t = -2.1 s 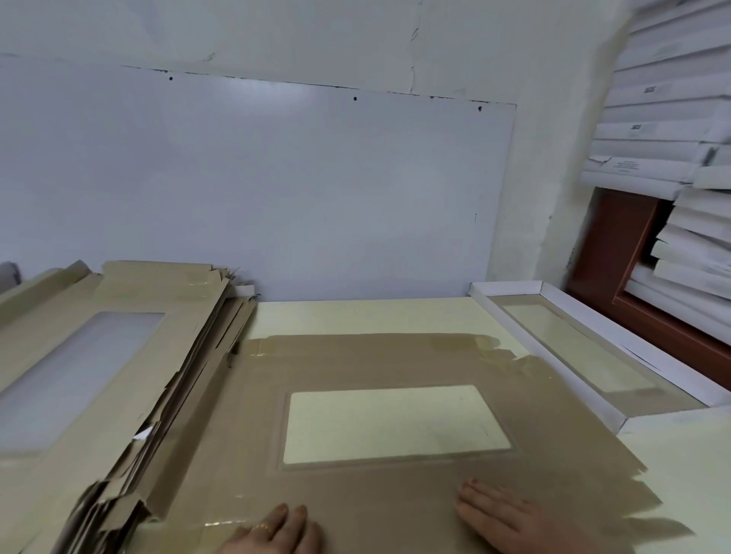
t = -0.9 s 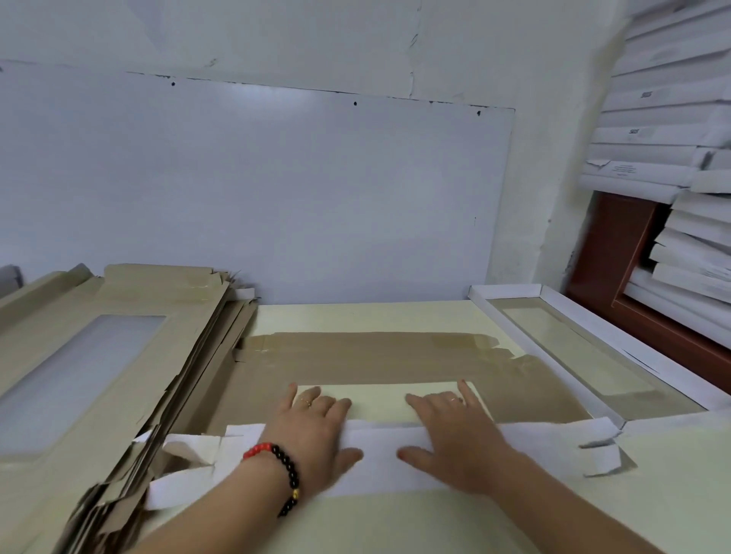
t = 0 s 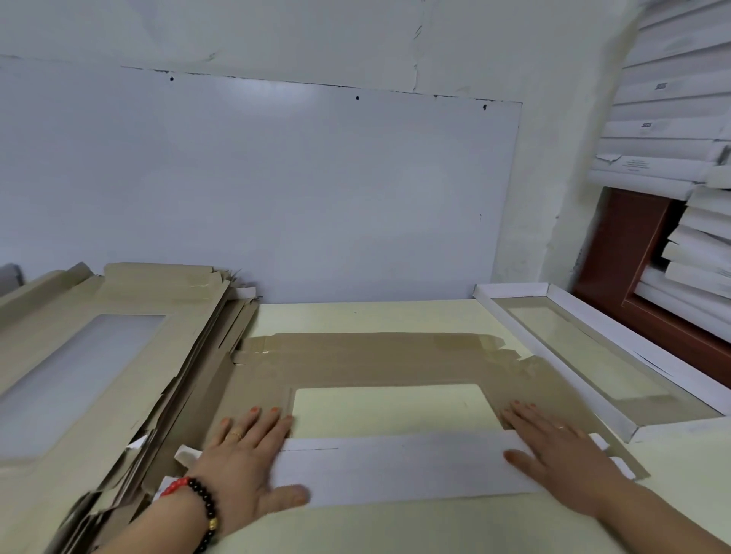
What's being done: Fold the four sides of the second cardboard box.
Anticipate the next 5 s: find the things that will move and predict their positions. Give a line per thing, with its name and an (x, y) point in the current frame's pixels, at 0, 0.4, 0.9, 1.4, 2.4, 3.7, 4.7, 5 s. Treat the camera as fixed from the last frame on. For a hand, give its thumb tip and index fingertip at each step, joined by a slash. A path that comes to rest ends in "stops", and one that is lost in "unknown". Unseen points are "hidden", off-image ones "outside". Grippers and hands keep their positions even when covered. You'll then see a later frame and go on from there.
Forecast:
brown cardboard box blank with window: (395, 417) (394, 415) (389, 396) stops
left hand: (306, 490)/(290, 406) (303, 506)/(296, 425) (280, 432)/(282, 412) (340, 491)/(339, 481) (290, 471)/(252, 489) (261, 445)/(276, 406) (334, 450)/(342, 445) (298, 452)/(302, 443)
right hand: (507, 448)/(504, 404) (494, 440)/(494, 396) (492, 447)/(473, 407) (456, 542)/(452, 512) (527, 477)/(523, 459) (528, 432)/(515, 405) (414, 496)/(413, 484) (450, 445)/(445, 439)

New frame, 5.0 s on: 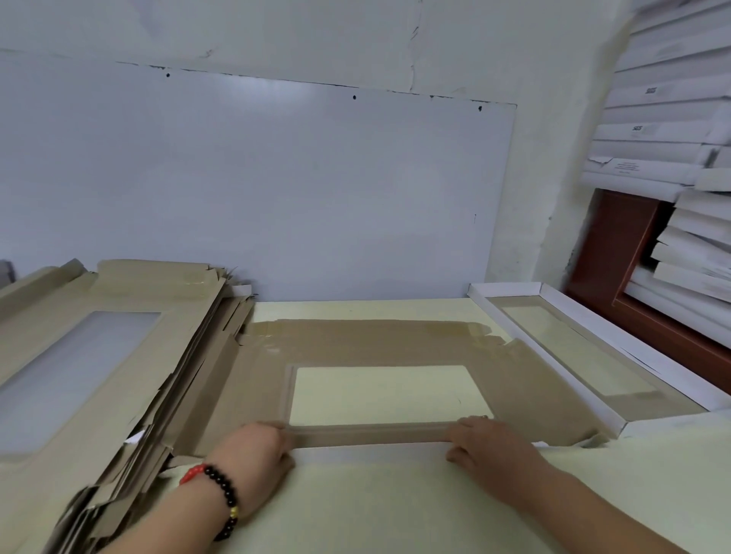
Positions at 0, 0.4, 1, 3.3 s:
brown cardboard box blank with window: (386, 395) (388, 395) (388, 394) (410, 414)
left hand: (295, 448)/(298, 439) (338, 430)/(322, 435) (330, 432)/(318, 392) (392, 427)/(381, 398)
right hand: (445, 441)/(439, 434) (402, 435)/(408, 436) (422, 428)/(422, 392) (445, 506)/(469, 512)

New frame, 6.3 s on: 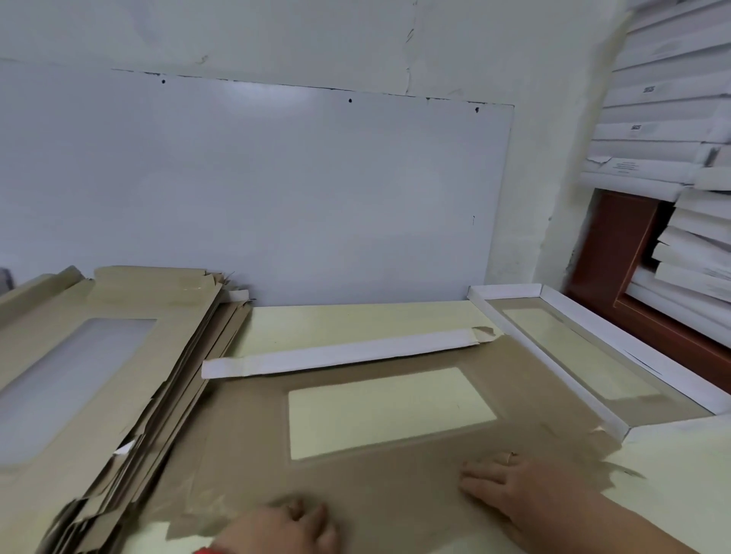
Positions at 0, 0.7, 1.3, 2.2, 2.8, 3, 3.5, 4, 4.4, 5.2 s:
brown cardboard box blank with window: hidden (392, 423) (394, 413) (394, 418) (394, 418) (393, 414) (398, 418) (397, 407) stops

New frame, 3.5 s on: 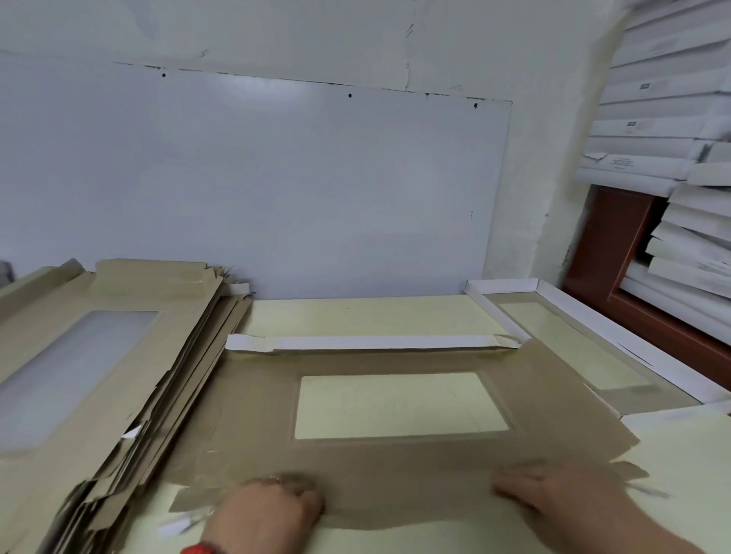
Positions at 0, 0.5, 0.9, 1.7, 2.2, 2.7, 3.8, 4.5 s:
left hand: (320, 544)/(325, 512) (357, 486)/(367, 446) (364, 511)/(370, 504) (343, 464)/(314, 459) (359, 448)/(348, 421) (297, 441)/(295, 410) (360, 457)/(375, 441) (341, 432)/(332, 393)
right hand: (506, 513)/(492, 509) (390, 515)/(373, 510) (423, 503)/(416, 518) (454, 449)/(476, 441) (404, 463)/(407, 433) (491, 443)/(495, 399) (418, 476)/(406, 473) (410, 438)/(408, 396)

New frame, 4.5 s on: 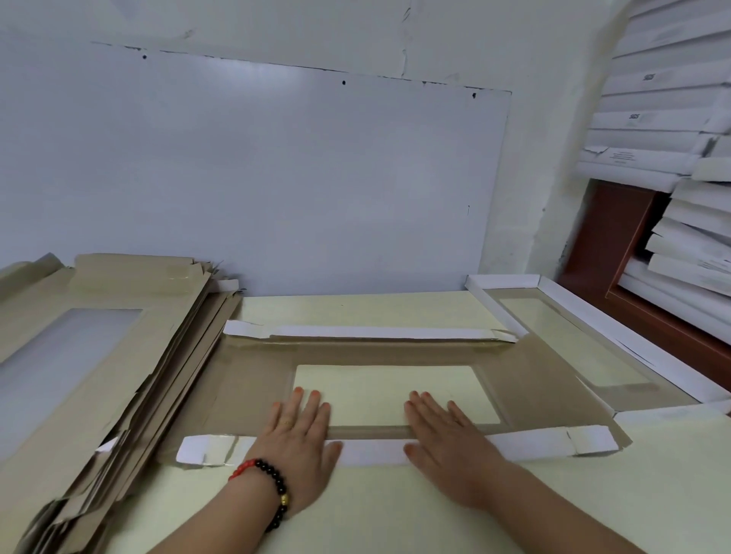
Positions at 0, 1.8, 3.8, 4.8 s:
brown cardboard box blank with window: (391, 395) (394, 408) (346, 388) (357, 374)
left hand: (335, 437)/(325, 395) (367, 521)/(373, 509) (208, 513)/(260, 525) (305, 437)/(288, 430)
right hand: (406, 442)/(405, 398) outside/(455, 531) (463, 537)/(454, 494) (453, 442)/(450, 432)

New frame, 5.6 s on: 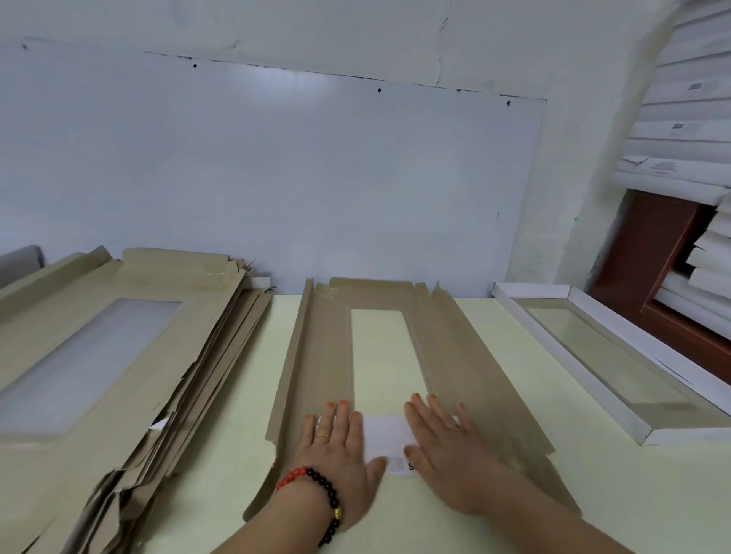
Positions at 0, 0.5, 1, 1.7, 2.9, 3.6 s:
left hand: (379, 452)/(354, 406) (350, 435)/(328, 389) (362, 477)/(349, 395) (387, 484)/(383, 478) (352, 544)/(334, 528) (379, 464)/(382, 410)
right hand: (407, 443)/(408, 400) (472, 426)/(477, 393) (468, 466)/(468, 409) (422, 537)/(421, 499) (466, 488)/(453, 477) (385, 451)/(379, 416)

